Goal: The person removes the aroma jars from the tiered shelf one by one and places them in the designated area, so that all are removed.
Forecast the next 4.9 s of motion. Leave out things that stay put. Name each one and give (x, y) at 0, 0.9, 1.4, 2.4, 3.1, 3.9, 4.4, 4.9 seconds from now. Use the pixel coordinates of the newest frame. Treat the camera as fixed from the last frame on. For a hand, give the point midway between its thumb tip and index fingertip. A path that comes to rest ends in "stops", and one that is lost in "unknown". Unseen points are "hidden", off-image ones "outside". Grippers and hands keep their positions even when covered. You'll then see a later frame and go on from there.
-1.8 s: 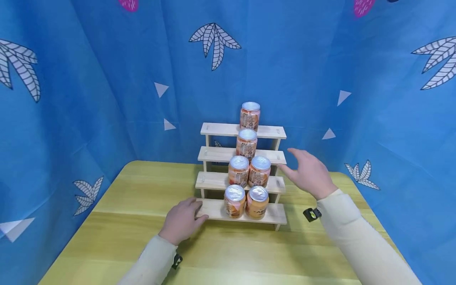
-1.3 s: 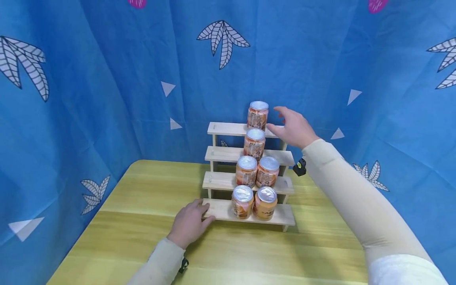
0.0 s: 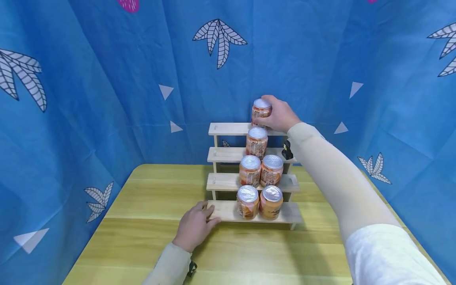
orange can with silver lid: (261, 112) (294, 119) (314, 125) (311, 165) (306, 178) (305, 182) (303, 186) (303, 186)
right hand: (259, 109) (291, 113) (310, 118) (308, 161) (303, 174) (303, 178) (301, 169) (302, 156)

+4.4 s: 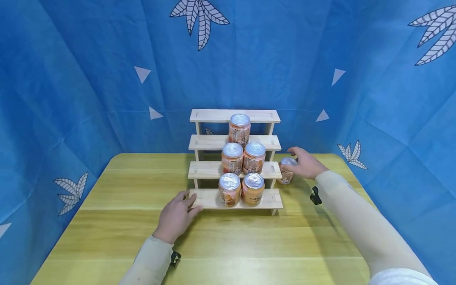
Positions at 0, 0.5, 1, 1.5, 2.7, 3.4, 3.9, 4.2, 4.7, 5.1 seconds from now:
right hand: (284, 157) (285, 144) (285, 136) (282, 132) (257, 125) (243, 125) (238, 125) stops

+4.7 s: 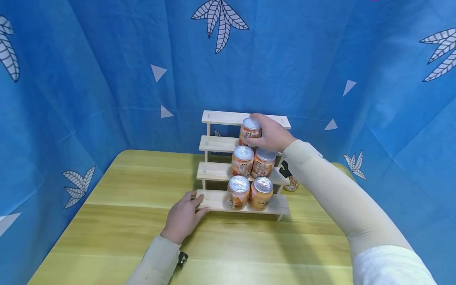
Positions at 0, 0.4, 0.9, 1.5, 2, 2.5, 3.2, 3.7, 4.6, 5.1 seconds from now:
orange can with silver lid: (250, 132) (253, 133) (260, 133) (273, 133) (280, 135) (285, 136) (297, 135) (305, 141) (313, 154) (317, 159)
right hand: (248, 128) (250, 128) (257, 129) (269, 130) (276, 130) (282, 131) (293, 131) (301, 136) (311, 149) (314, 154)

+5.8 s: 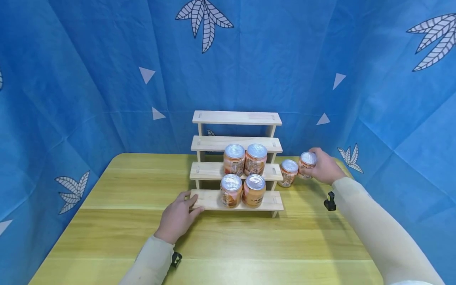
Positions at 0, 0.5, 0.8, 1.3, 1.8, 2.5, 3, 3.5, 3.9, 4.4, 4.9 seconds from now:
orange can with silver lid: (307, 165) (308, 170) (308, 171) (307, 171) (303, 174) stops
right hand: (305, 162) (305, 166) (304, 168) (303, 169) (304, 162) (299, 149) (289, 147) (276, 147) (268, 148) (259, 152) (253, 155)

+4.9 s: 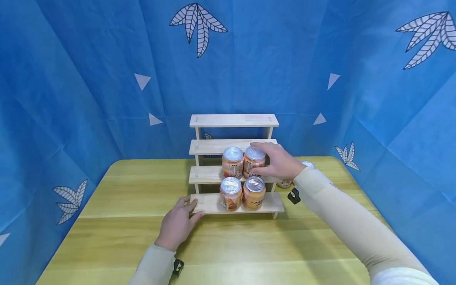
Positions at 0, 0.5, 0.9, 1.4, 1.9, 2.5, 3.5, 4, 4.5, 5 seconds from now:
orange can with silver lid: (254, 162) (255, 162) (257, 161) (262, 161) (270, 161) (281, 159) (301, 153) (313, 152) (325, 153) (332, 159)
right hand: (252, 157) (252, 157) (254, 157) (260, 156) (267, 154) (277, 154) (298, 147) (308, 146) (321, 147) (329, 153)

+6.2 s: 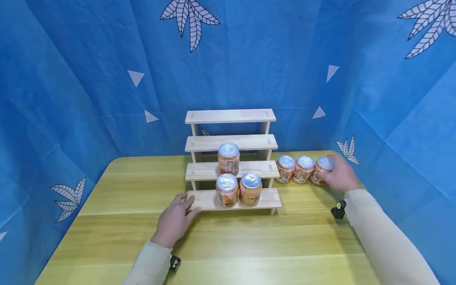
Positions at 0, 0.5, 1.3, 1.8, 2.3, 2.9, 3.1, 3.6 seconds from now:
orange can with silver lid: (322, 169) (320, 172) (308, 177) stops
right hand: (321, 164) (320, 165) (309, 144) (287, 139) (271, 143) (254, 149) (250, 151) (240, 156)

